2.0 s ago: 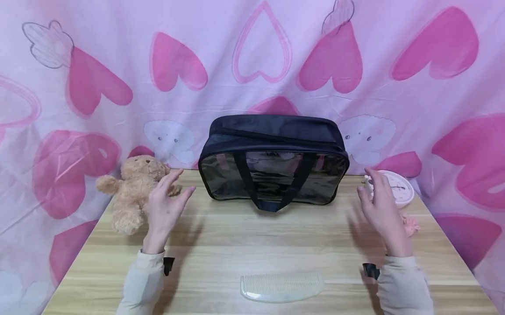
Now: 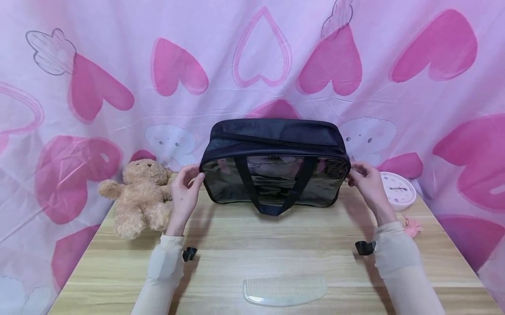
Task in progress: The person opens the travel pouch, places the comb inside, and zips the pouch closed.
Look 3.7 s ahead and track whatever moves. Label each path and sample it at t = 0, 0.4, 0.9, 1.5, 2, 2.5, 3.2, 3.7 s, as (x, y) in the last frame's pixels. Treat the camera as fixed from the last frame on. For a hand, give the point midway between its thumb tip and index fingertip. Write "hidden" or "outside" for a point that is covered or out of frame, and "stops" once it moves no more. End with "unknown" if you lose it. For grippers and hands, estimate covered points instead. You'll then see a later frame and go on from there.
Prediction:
right hand: (349, 168) (354, 165) (357, 160) (359, 148) (349, 135) (342, 130) (333, 126) (328, 125)

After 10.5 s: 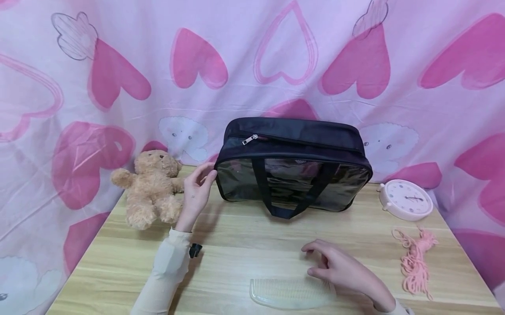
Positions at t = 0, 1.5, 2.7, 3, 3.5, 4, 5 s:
translucent cream comb: (293, 293) (291, 293) (293, 284) (293, 281) (300, 267) (311, 248) (353, 178)
right hand: (306, 264) (322, 288) (323, 282) (322, 273) (330, 259) (345, 240) (399, 176)

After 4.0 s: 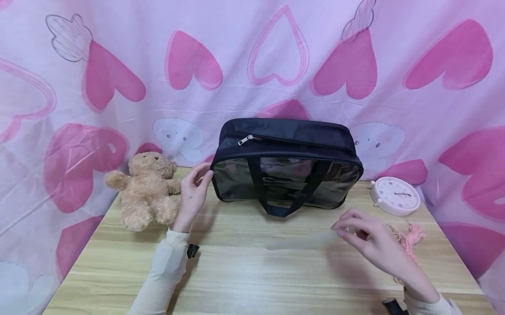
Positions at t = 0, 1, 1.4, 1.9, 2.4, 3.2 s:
translucent cream comb: (307, 242) (345, 173) (351, 148) (345, 140) (328, 142) (317, 147)
right hand: (339, 235) (387, 171) (394, 145) (382, 130) (360, 130) (329, 135)

